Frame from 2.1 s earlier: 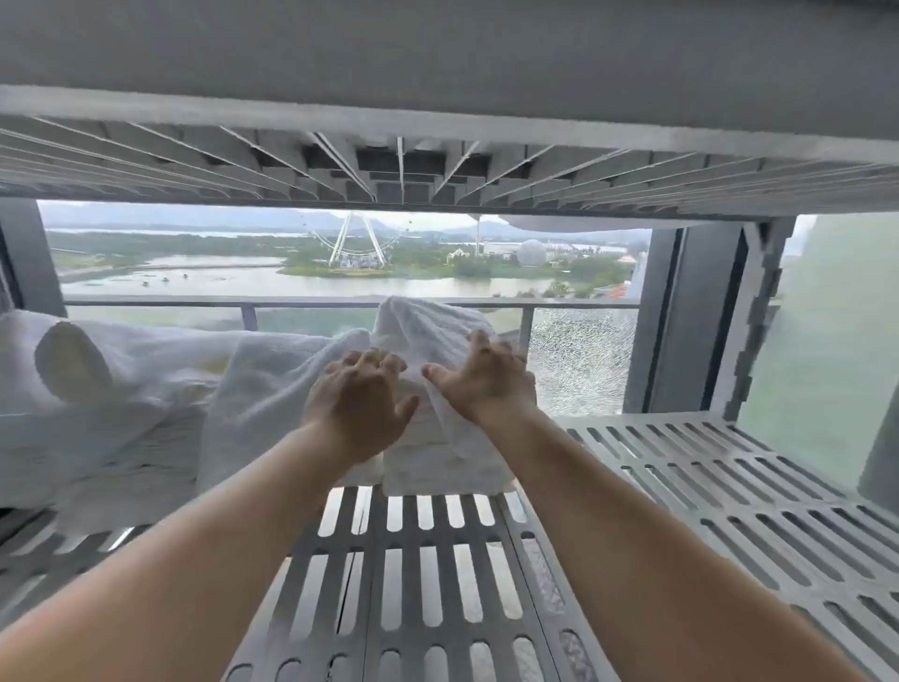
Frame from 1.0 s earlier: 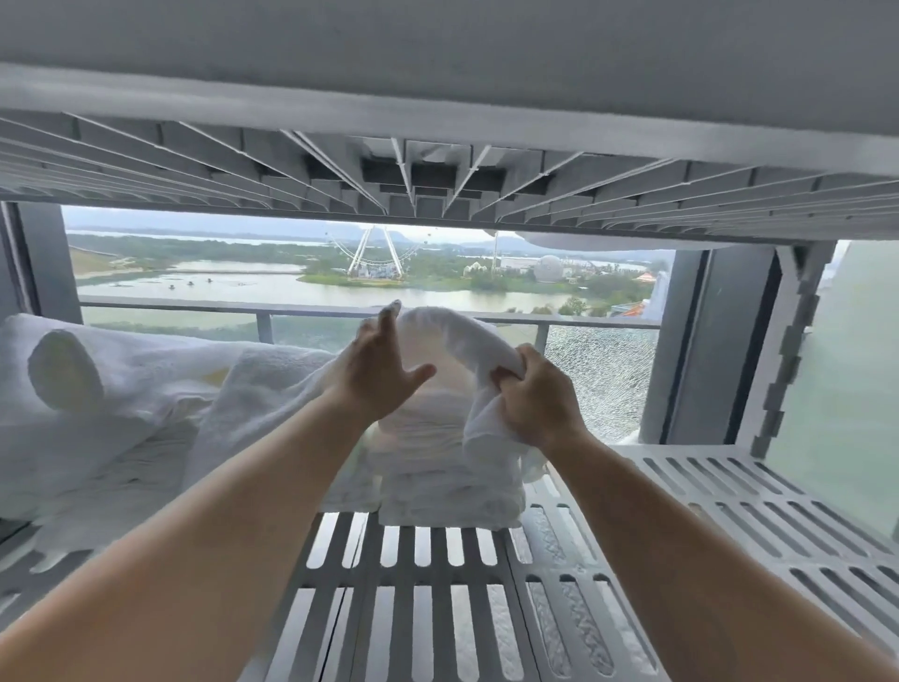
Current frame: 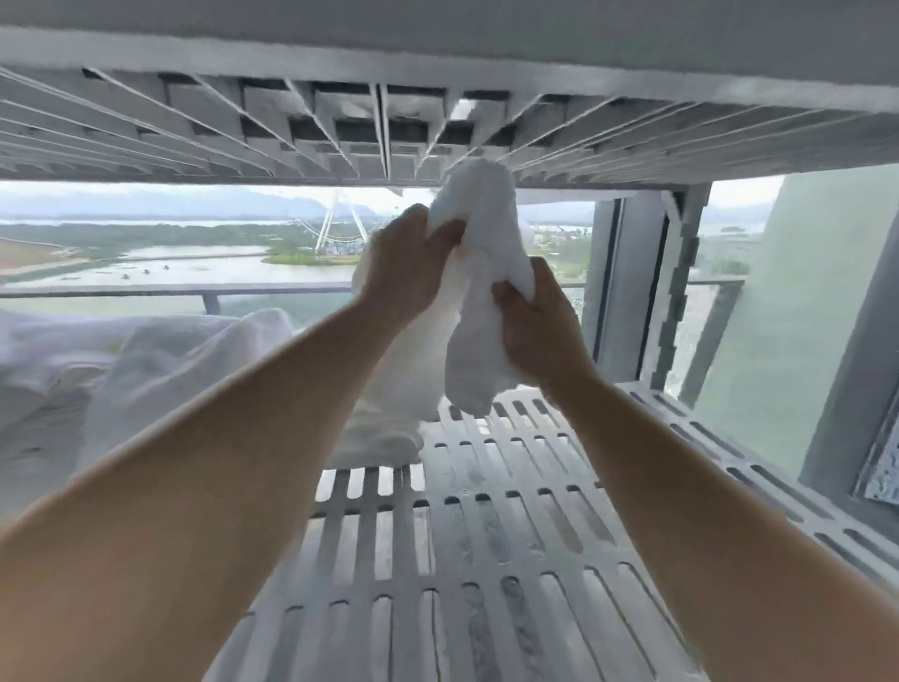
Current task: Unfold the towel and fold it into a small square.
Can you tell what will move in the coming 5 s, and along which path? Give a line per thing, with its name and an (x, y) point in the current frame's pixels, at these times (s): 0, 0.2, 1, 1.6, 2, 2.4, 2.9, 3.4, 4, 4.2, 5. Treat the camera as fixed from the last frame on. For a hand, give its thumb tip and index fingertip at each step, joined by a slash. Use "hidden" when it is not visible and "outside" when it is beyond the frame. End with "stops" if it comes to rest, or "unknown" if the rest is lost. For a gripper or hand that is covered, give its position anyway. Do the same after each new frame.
white hand towel: (464, 288) (528, 329) (583, 479) (603, 501) (573, 494) stops
white hand towel: (176, 373) (176, 373) (176, 373) (176, 373) (176, 373) (176, 373) (176, 373) (200, 401) (177, 377) (183, 374) (292, 523)
left hand: (453, 216)/(432, 242) (529, 244)/(503, 283) (554, 418)/(501, 420) (584, 478)/(564, 491) (484, 438)/(474, 477) (255, 422)/(223, 403) (184, 384)/(164, 356) (196, 396)/(201, 363) (99, 280)/(94, 279) (54, 265)/(99, 277) (185, 383)/(150, 393)
right hand: (499, 282)/(498, 276) (602, 316)/(594, 307) (722, 433)/(715, 443) (697, 457)/(692, 467) (552, 432)/(536, 432) (349, 402)/(352, 375) (225, 351)/(253, 325) (234, 345)/(251, 338) (217, 289)/(229, 299) (230, 277)/(242, 289) (357, 423)/(375, 423)

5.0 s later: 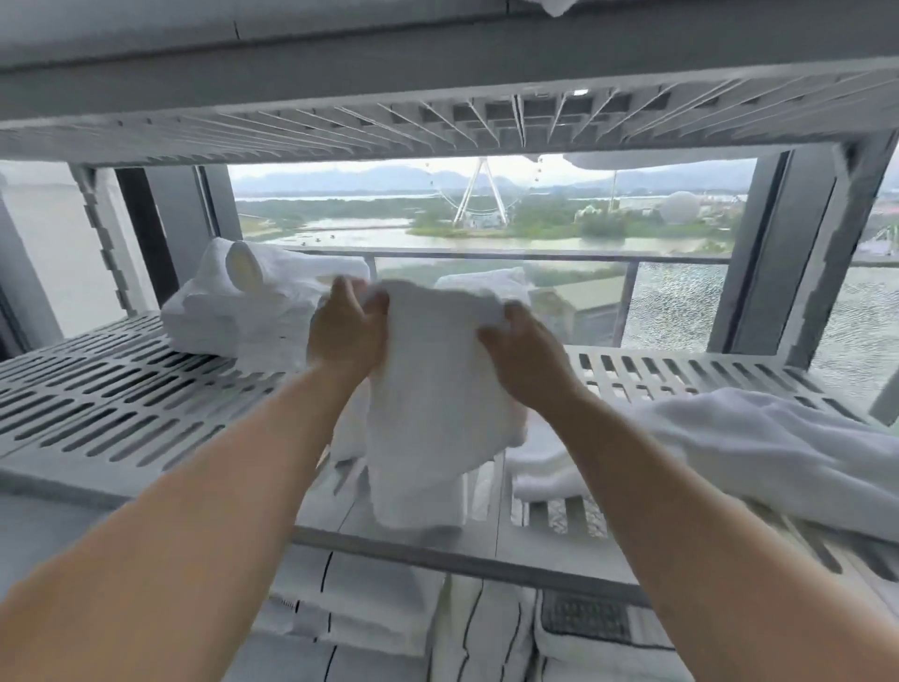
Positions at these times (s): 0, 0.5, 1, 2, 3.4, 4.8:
white hand towel: (433, 394) (410, 434) (472, 383) stops
large loosely rolled white towel: (256, 277) (256, 277) (256, 277) (256, 277) (271, 281) (275, 271)
left hand: (381, 287)/(360, 294) (390, 384)/(371, 346) (360, 383)/(351, 364) (249, 287)/(226, 250) (245, 260)/(247, 253) (244, 249)/(241, 253)
right hand: (483, 326)/(495, 330) (442, 391)/(454, 379) (399, 365)/(412, 342) (275, 282)/(303, 258) (280, 281)/(303, 265) (283, 281)/(291, 258)

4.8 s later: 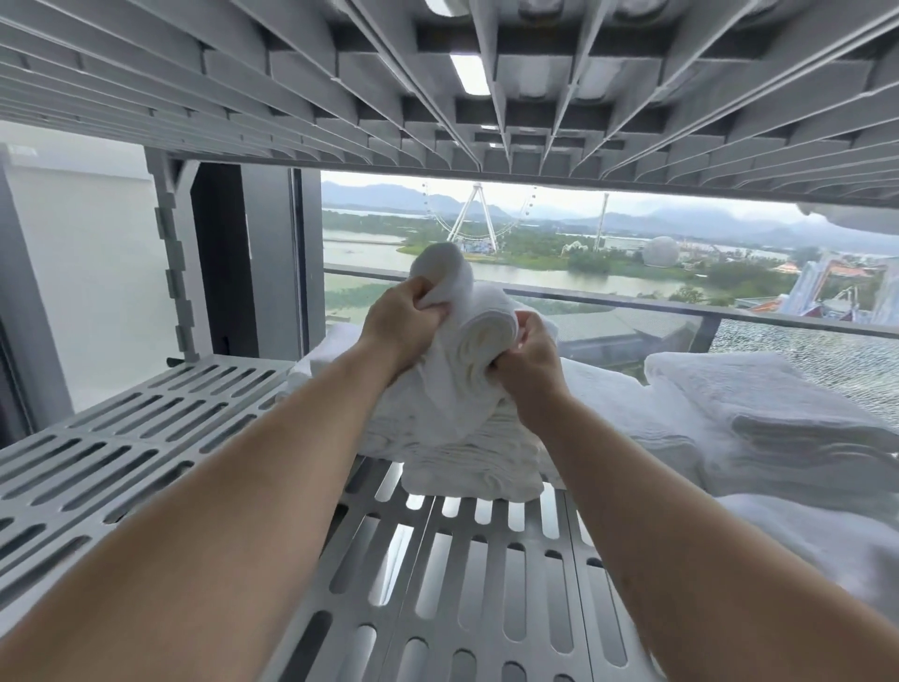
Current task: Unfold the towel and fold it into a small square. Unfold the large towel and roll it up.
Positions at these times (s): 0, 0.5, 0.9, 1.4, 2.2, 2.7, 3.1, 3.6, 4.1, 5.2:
large loosely rolled white towel: (464, 337) (464, 303) (461, 308) (391, 336) (403, 455) (386, 436) stops
left hand: (445, 307)/(441, 312) (436, 271)/(434, 270) (427, 278)/(426, 279) (266, 324)/(279, 279) (388, 459)/(325, 394) (459, 433)/(427, 396) (670, 506)/(629, 464) outside outside outside
right hand: (489, 356)/(497, 322) (498, 334)/(498, 294) (523, 352)/(517, 295) (533, 444)/(487, 309) (399, 502)/(431, 467) (450, 498)/(454, 463) (704, 544)/(683, 527) outside outside outside

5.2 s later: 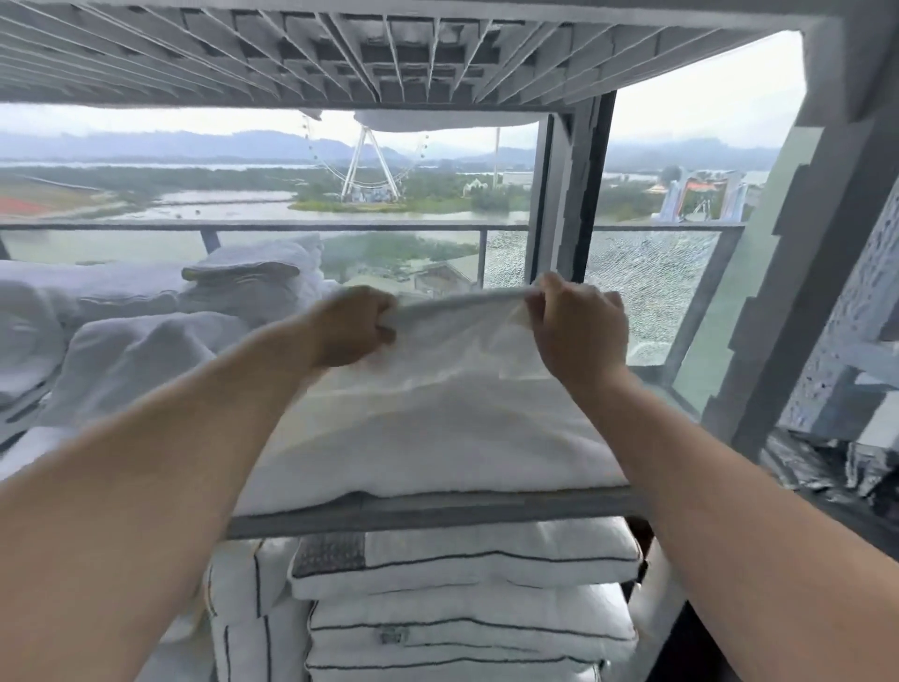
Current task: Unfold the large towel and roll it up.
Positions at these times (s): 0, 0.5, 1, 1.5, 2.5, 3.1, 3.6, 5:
white hand towel: (449, 401) (440, 432) (449, 450) (446, 432) (453, 439) (441, 444) (455, 441) (409, 437)
left hand: (387, 337)/(389, 338) (335, 319)/(329, 321) (344, 332)/(354, 336) (396, 377)/(393, 378) (376, 398)/(353, 390) (336, 400)/(307, 412) (383, 432)/(372, 431) (549, 401)/(547, 400)
right hand: (540, 290)/(546, 299) (570, 336)/(569, 338) (557, 359)/(560, 321) (497, 376)/(492, 370) (519, 399)/(548, 403) (539, 405)/(569, 408) (536, 419)/(557, 425) (607, 406)/(595, 401)

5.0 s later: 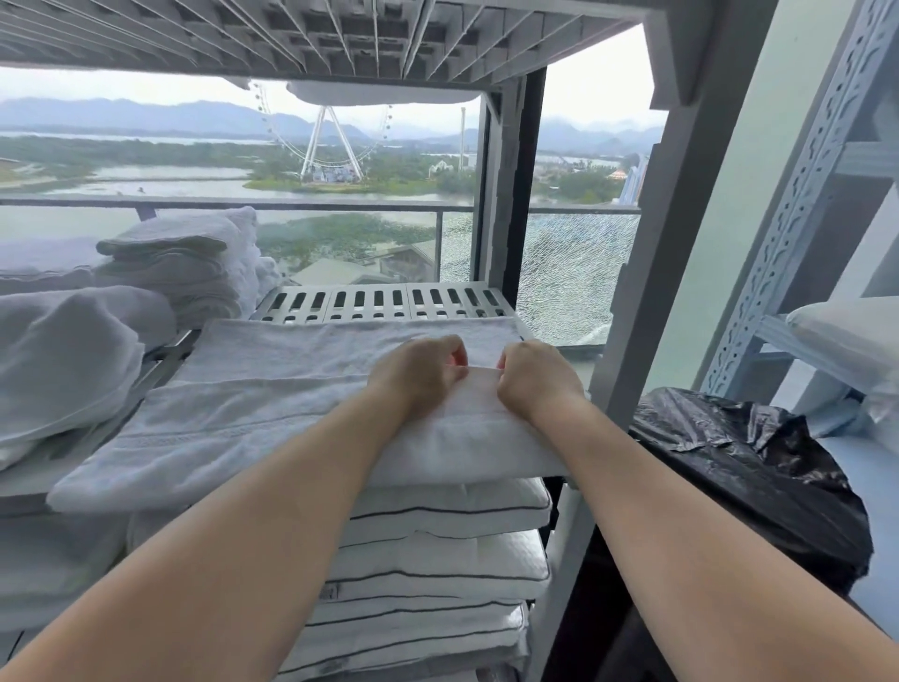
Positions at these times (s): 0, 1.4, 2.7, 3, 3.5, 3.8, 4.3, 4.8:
white hand towel: (337, 405) (373, 399) (392, 394) (381, 392) (384, 396) (387, 394) (382, 395) (373, 394)
left hand: (464, 365)/(463, 364) (331, 378)/(324, 378) (271, 375)/(262, 374) (242, 380)/(235, 377) (245, 374)/(238, 374) (235, 364)/(225, 367) (223, 354)/(216, 359) (236, 375)/(221, 382)
right hand: (518, 369)/(510, 366) (406, 370)/(408, 379) (315, 379)/(325, 380) (323, 372)/(327, 373) (325, 375)/(326, 376) (325, 373)/(326, 375) (328, 371)/(329, 374) (328, 369)/(340, 372)

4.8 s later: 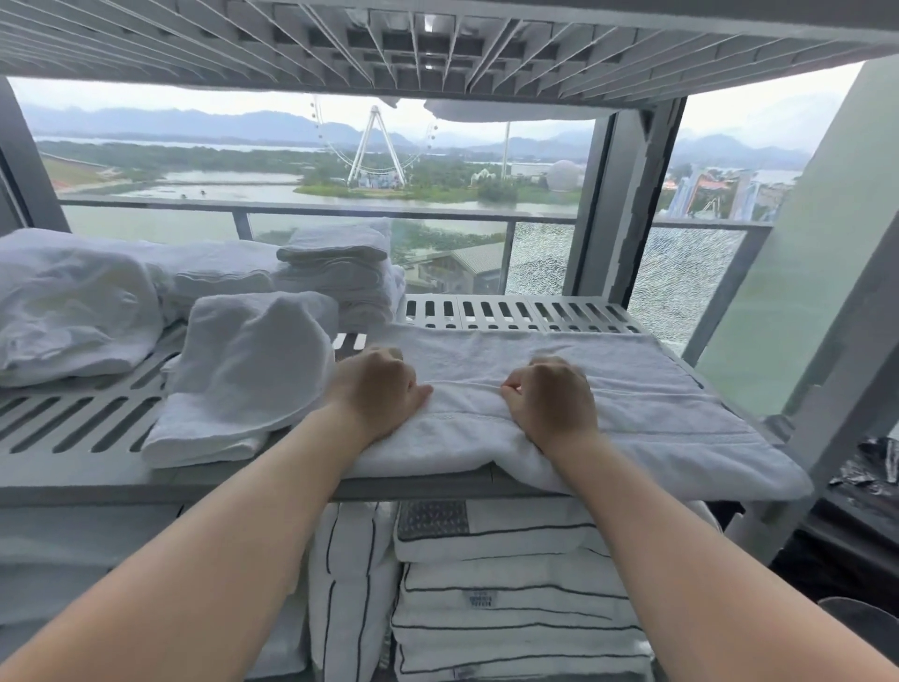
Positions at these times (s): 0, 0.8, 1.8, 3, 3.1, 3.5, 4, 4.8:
white hand towel: (555, 408) (550, 410) (558, 412) (571, 392) (572, 387) (537, 341) (514, 364) (526, 365)
left hand: (428, 381)/(405, 387) (513, 490)/(505, 426) (477, 463)/(487, 426) (429, 396)/(432, 385) (429, 366)/(425, 359) (418, 298)/(425, 283) (413, 325)/(421, 323) (515, 344)/(507, 331)
right hand: (507, 380)/(512, 383) (514, 472)/(512, 411) (584, 472)/(538, 417) (729, 392)/(710, 368) (723, 381)/(708, 355) (675, 314)/(662, 305) (610, 330)/(602, 327) (549, 333)/(552, 332)

